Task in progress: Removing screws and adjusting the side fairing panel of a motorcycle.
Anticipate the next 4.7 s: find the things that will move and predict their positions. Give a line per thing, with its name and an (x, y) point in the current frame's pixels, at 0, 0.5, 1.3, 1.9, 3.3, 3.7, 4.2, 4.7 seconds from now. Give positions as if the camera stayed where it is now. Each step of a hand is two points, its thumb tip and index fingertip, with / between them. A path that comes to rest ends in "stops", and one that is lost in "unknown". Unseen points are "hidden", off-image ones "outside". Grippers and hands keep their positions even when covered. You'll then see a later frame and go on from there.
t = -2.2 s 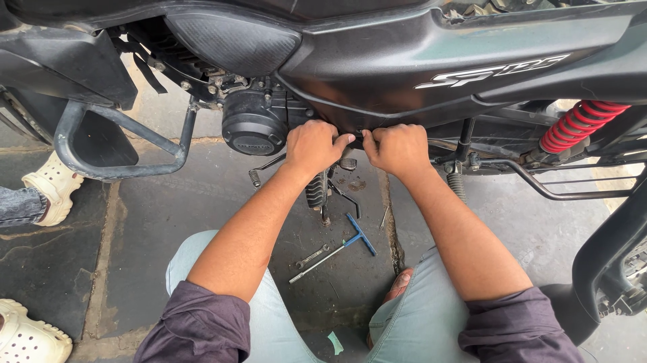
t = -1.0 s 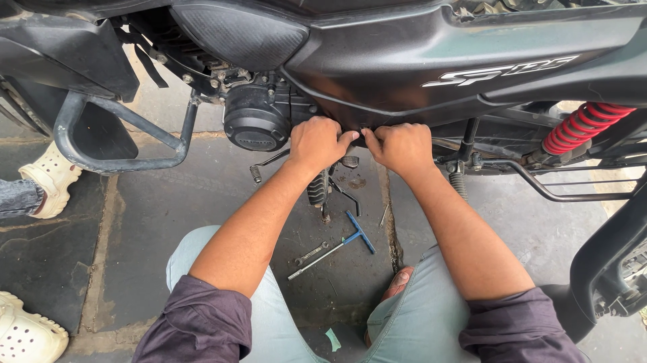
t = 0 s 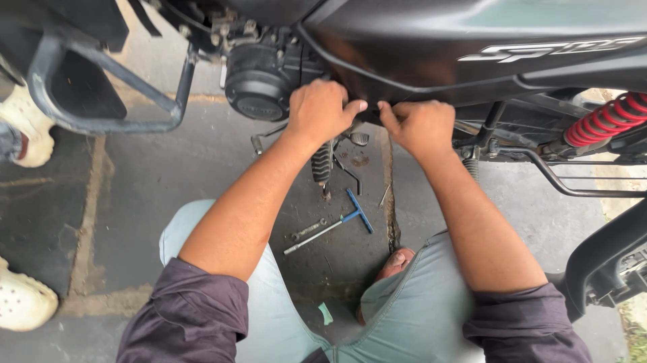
black side fairing panel with SP125 logo: (430, 38) (432, 58) (433, 64) (433, 63) (430, 61) (429, 63) (422, 37) (423, 34)
left hand: (366, 105)/(340, 109) (353, 92)/(324, 88) (351, 90)/(325, 80) (350, 89)/(323, 92) (347, 87)/(321, 96) (347, 90)/(321, 94) (347, 92)/(327, 90) (349, 93)/(329, 91)

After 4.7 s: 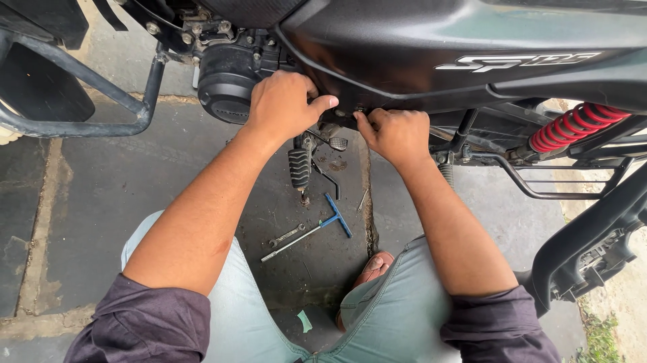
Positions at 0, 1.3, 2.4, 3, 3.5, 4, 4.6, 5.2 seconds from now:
left hand: (335, 103)/(315, 100) (336, 103)/(314, 102) (335, 101)/(320, 96) (329, 69)/(318, 38) (216, 1)/outside outside outside outside

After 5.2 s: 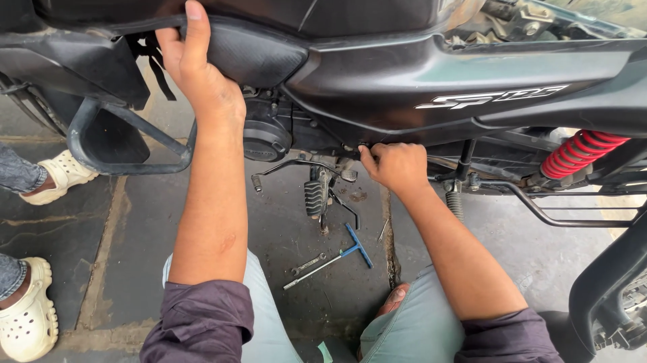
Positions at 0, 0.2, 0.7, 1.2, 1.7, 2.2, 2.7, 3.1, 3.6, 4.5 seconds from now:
left hand: (190, 13)/outside (193, 15)/outside (196, 21)/(188, 1) (275, 82)/(247, 50) (332, 121)/(318, 98) stops

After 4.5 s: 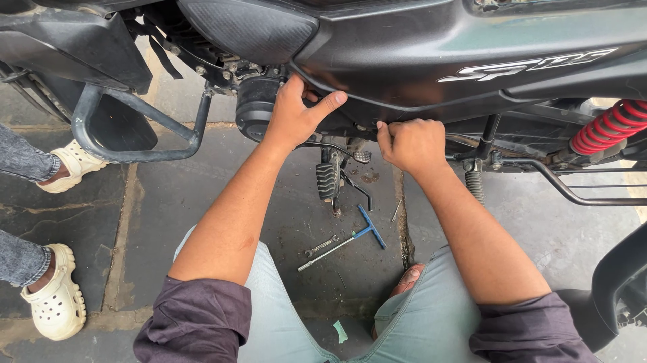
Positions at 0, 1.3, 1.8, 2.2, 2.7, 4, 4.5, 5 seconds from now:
left hand: (344, 97)/(329, 77) (344, 99)/(329, 79) (345, 97)/(330, 79) (344, 97)/(329, 79) (345, 98)/(331, 78) (345, 99)/(331, 79) (356, 110)/(334, 103) (358, 261)/(355, 252)

